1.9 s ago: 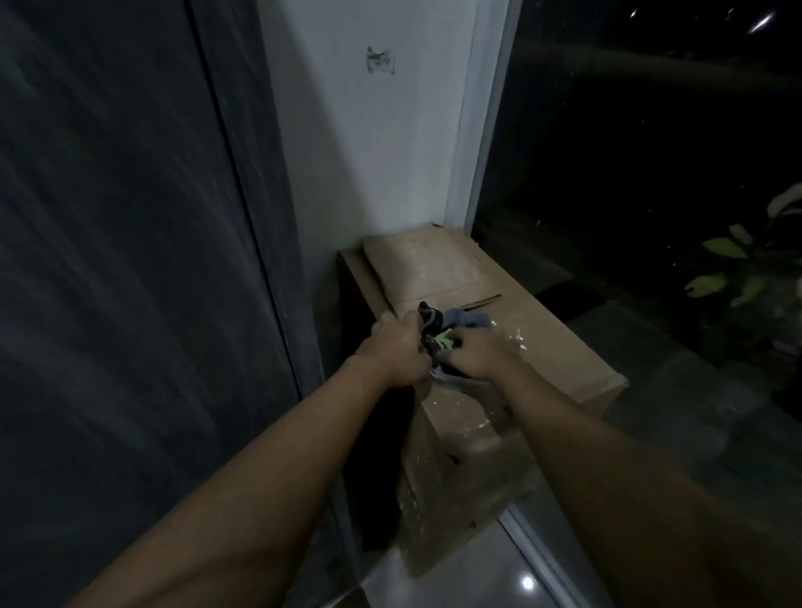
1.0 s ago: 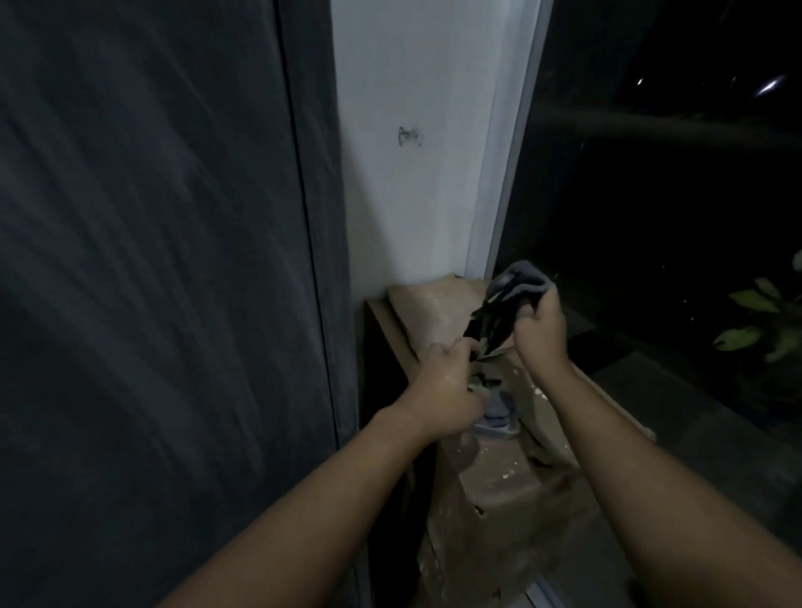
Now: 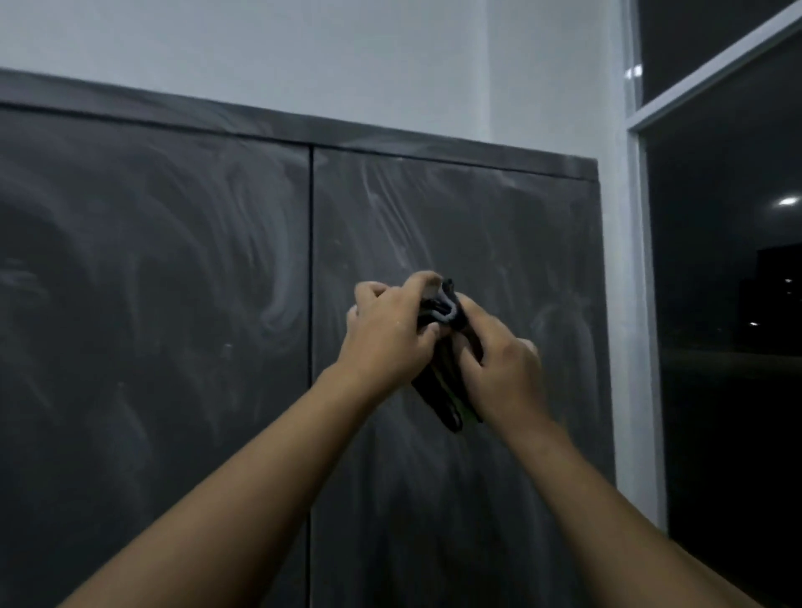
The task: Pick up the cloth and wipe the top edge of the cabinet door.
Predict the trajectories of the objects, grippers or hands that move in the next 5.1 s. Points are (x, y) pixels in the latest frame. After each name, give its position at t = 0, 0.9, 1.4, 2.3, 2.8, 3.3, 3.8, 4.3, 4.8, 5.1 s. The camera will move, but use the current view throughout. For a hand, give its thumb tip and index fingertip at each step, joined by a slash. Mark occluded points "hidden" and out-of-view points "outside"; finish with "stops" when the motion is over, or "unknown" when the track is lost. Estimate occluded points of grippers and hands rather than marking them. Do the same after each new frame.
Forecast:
gray and green cloth with black trim: (446, 353) (428, 178) (379, 162) (259, 157) (239, 120) (137, 93) (189, 113) outside outside outside
left hand: (439, 318)/(439, 278) (381, 225)/(375, 178) (352, 203)/(346, 158) (241, 144)/(249, 109) (281, 156)/(262, 103) (130, 111)/(129, 59) (205, 126)/(190, 111) (5, 78)/(0, 67) outside outside
right hand: (458, 334)/(455, 288) (451, 152)/(452, 112) (384, 161)/(381, 117) (260, 131)/(252, 94) (316, 122)/(297, 100) (289, 127)/(288, 112) (282, 131)/(278, 110) (170, 115)/(168, 91) (148, 105)/(144, 87) (147, 106)/(146, 86)

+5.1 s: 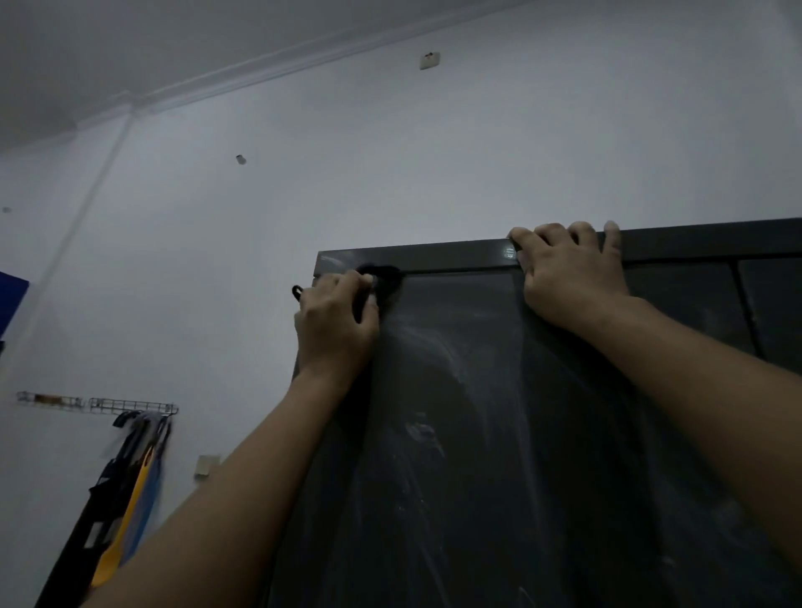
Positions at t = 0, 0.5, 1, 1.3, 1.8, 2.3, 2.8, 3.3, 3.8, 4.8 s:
gray and green cloth with black trim: (368, 287) (369, 259) (432, 311) (340, 291) (333, 354) (419, 280) (342, 262) (443, 287) (428, 299) (523, 267)
left hand: (369, 298)/(365, 286) (368, 265)/(366, 254) (429, 332)/(439, 313) (325, 306)/(333, 283) (319, 371)/(329, 346) (416, 299)/(427, 276) (339, 274)/(348, 255) (435, 310)/(447, 283) (422, 316)/(428, 285) (513, 281)/(517, 253)
right hand: (525, 250)/(515, 232) (525, 250)/(515, 232) (524, 252)/(515, 231) (499, 271)/(499, 224) (492, 279)/(484, 230) (491, 277)/(485, 230) (489, 278)/(482, 232) (510, 261)/(480, 233) (599, 252)/(590, 223) (701, 232)/(676, 227)

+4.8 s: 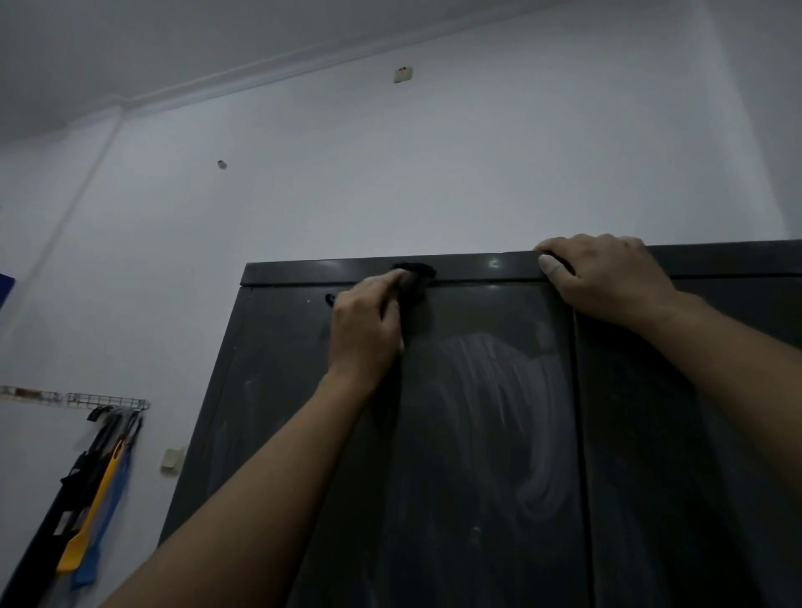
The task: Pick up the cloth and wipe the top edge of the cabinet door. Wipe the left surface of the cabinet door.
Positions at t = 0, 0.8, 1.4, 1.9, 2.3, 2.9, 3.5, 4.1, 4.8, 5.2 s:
gray and green cloth with black trim: (401, 283) (525, 322) (527, 330) (470, 308) (528, 356) (439, 350) (314, 341) (373, 338) (295, 348) (250, 418)
left hand: (390, 296)/(398, 271) (511, 337)/(540, 330) (522, 348)/(553, 333) (455, 320)/(482, 291) (528, 384)/(565, 359) (413, 386)/(445, 343) (294, 366)/(309, 322) (375, 360)/(386, 321) (212, 388)/(212, 349) (209, 400)/(226, 374)
right hand: (544, 258)/(538, 251) (568, 253)/(544, 246) (572, 262)/(542, 245) (560, 270)/(547, 250) (549, 270)/(544, 247) (522, 329)/(507, 276) (491, 342)/(477, 295) (420, 372)/(416, 302) (289, 378)/(293, 315) (260, 434)/(222, 422)

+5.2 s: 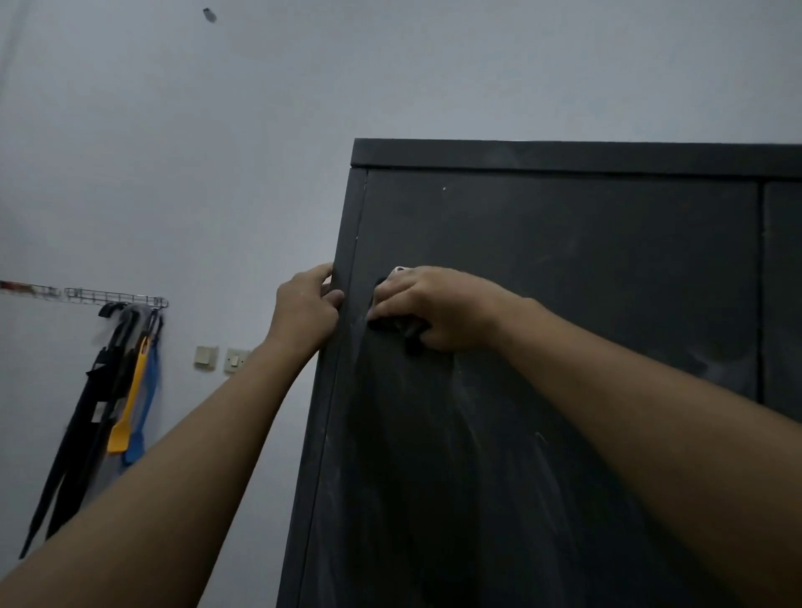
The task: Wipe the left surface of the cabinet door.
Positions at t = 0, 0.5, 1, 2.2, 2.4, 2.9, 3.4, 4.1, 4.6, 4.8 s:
gray and green cloth with black trim: (401, 311) (373, 228) (366, 298) (439, 312) (452, 324) (495, 280) (463, 285) (435, 355) (584, 252) (522, 277)
left hand: (335, 293)/(346, 267) (329, 291)/(346, 263) (325, 292)/(349, 284) (365, 308)/(334, 257) (368, 309)/(335, 262) (385, 316)/(341, 265) (387, 329)/(350, 269) (383, 322)/(358, 269) (466, 293)/(476, 243) (442, 278)/(457, 233)
right hand: (414, 327)/(369, 314) (389, 239)/(362, 207) (382, 299)/(337, 293) (455, 321)/(424, 307) (470, 340)/(439, 315) (522, 297)/(490, 267) (482, 291)/(450, 276) (447, 379)/(423, 370) (594, 271)/(588, 232) (532, 301)/(519, 260)

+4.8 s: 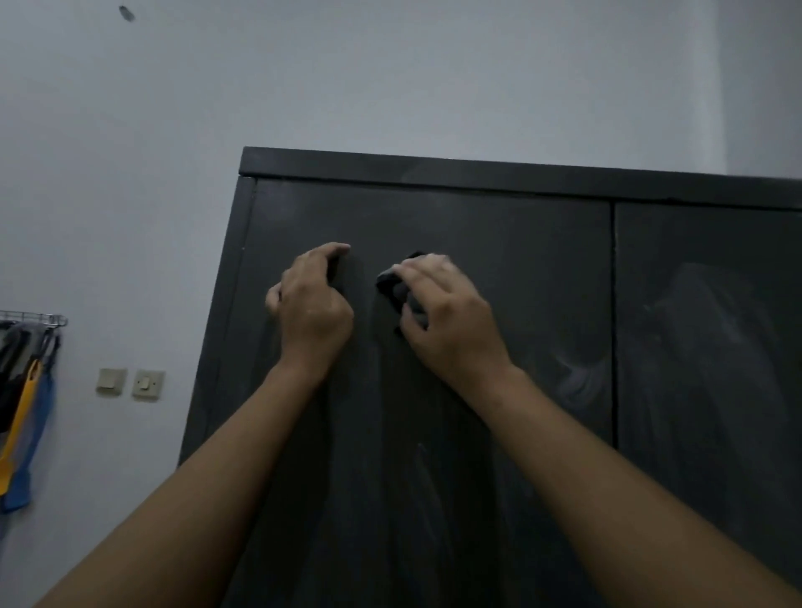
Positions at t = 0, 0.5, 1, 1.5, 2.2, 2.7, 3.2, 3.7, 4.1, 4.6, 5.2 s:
gray and green cloth with black trim: (405, 288) (297, 423) (393, 269) (415, 303) (457, 250) (388, 189) (514, 194) (518, 225) (575, 260) (485, 201) (565, 397)
left hand: (324, 290)/(342, 245) (308, 287)/(335, 276) (344, 294)/(357, 268) (411, 275)/(400, 258) (478, 237)/(425, 199) (381, 198)/(382, 154) (527, 197)/(526, 162) (515, 232)/(524, 197) (578, 270)/(594, 234) (489, 209)/(489, 175) (561, 425)/(611, 396)
right hand: (413, 312)/(402, 272) (310, 446)/(280, 424) (389, 301)/(387, 246) (401, 332)/(417, 247) (461, 269)/(471, 273) (519, 248)/(490, 223) (622, 196)/(588, 159) (617, 202)/(586, 164) (625, 200)/(589, 160) (596, 202)/(588, 158) (588, 219)/(583, 172)

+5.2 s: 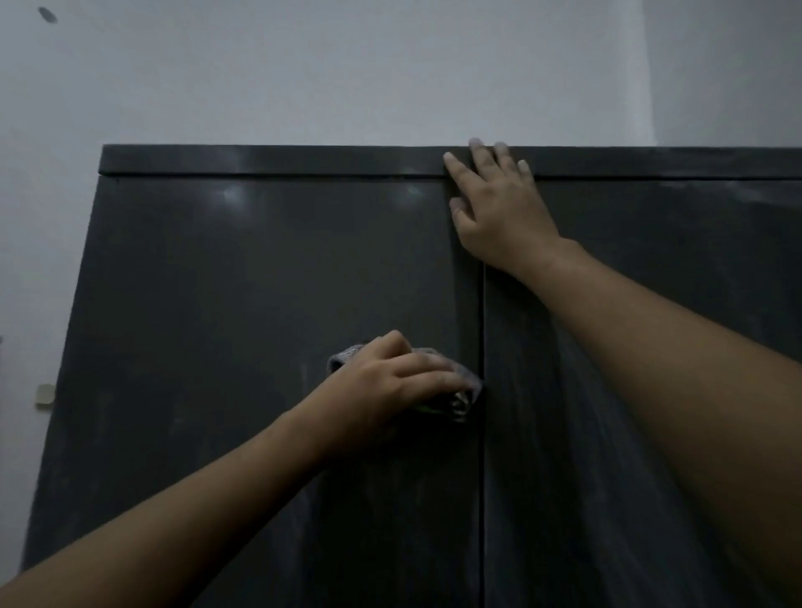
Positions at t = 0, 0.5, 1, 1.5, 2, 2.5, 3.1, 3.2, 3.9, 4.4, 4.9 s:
gray and green cloth with black trim: (426, 382) (449, 332) (401, 461) (320, 338) (292, 427) (135, 383) (95, 400) (84, 412) (81, 425) (86, 388) (142, 264)
left hand: (423, 411)/(469, 378) (454, 335)/(472, 305) (391, 478)/(435, 461) (309, 354)/(325, 319) (283, 435)/(299, 399) (120, 401)/(126, 354) (62, 426)/(83, 367) (65, 431)/(70, 383) (73, 430)/(61, 401) (71, 389)/(71, 360) (124, 277)/(140, 237)
right hand: (456, 199)/(450, 151) (460, 248)/(437, 211) (440, 293)/(413, 249) (426, 312)/(404, 265) (374, 349)/(350, 309) (325, 387)/(305, 341) (235, 394)/(216, 350) (231, 398)/(215, 351) (221, 399)/(203, 349) stops

